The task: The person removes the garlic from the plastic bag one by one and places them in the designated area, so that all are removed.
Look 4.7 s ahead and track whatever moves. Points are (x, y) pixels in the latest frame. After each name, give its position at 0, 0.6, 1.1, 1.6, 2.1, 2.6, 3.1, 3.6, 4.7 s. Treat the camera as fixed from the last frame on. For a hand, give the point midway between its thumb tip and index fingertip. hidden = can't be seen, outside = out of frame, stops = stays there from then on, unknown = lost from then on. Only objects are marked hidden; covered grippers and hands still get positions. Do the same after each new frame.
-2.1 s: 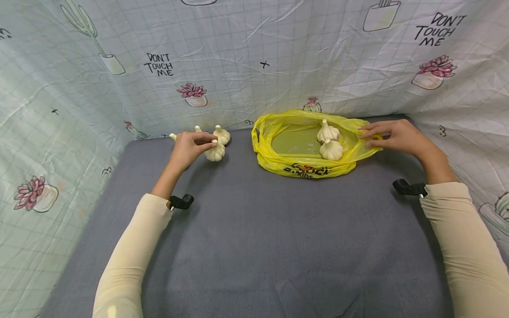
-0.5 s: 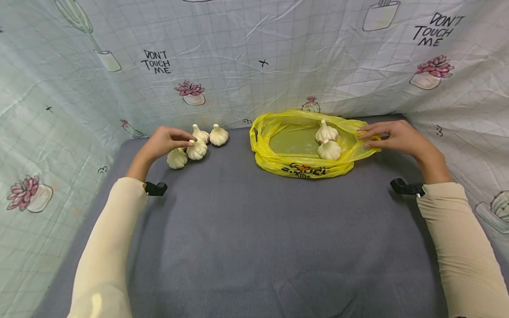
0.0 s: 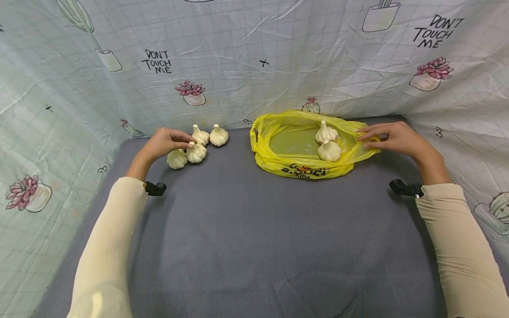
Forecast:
white garlic bulb: (329, 151) (329, 151) (329, 151) (329, 151) (329, 151) (329, 151) (329, 151) (329, 152) (315, 149)
left hand: (192, 143) (193, 145) (207, 140) (241, 148) (269, 147) (294, 144) (319, 142) (328, 145) (315, 138)

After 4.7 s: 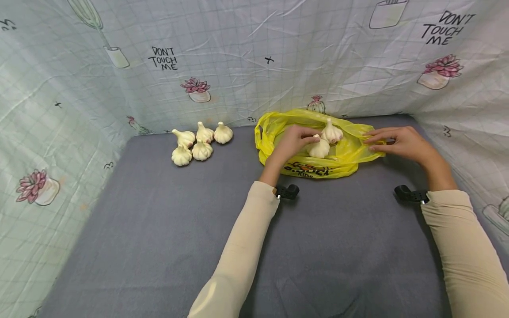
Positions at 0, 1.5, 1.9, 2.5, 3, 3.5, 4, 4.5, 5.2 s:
white garlic bulb: (320, 148) (267, 147) (261, 148) (249, 152) (237, 150) (232, 148) (226, 146) (221, 147) (221, 147)
left hand: (320, 136) (268, 139) (262, 139) (252, 143) (239, 141) (233, 141) (227, 138) (221, 138) (220, 139)

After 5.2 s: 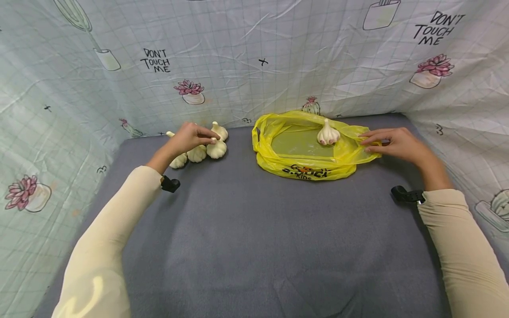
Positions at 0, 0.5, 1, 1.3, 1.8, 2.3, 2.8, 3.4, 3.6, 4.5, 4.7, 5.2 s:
left hand: (215, 140) (215, 141) (214, 142) (220, 139) (245, 136) (266, 133) (282, 136) (298, 137) (304, 133) (328, 126) stops

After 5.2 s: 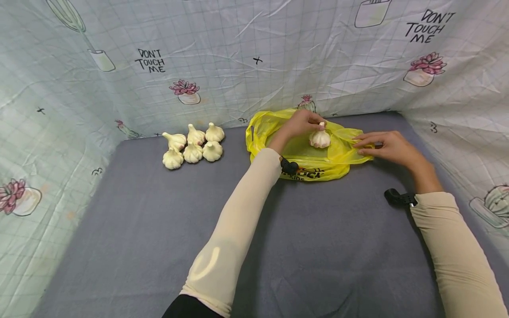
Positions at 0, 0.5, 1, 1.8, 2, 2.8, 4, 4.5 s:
purple-tinged garlic bulb: (320, 139) (313, 139) (301, 140) (288, 142) (279, 143) (246, 149) (212, 156) (195, 161)
left hand: (324, 127) (321, 127) (309, 127) (293, 132) (285, 134) (249, 139) (214, 146) (195, 151)

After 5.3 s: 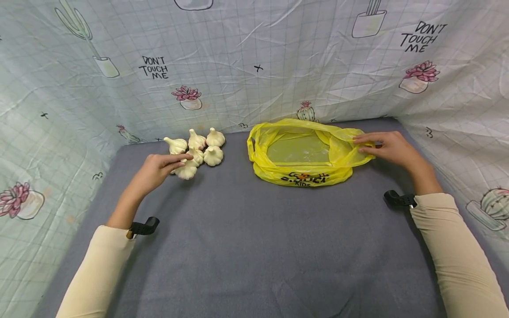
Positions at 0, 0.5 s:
left hand: (186, 160) (175, 167)

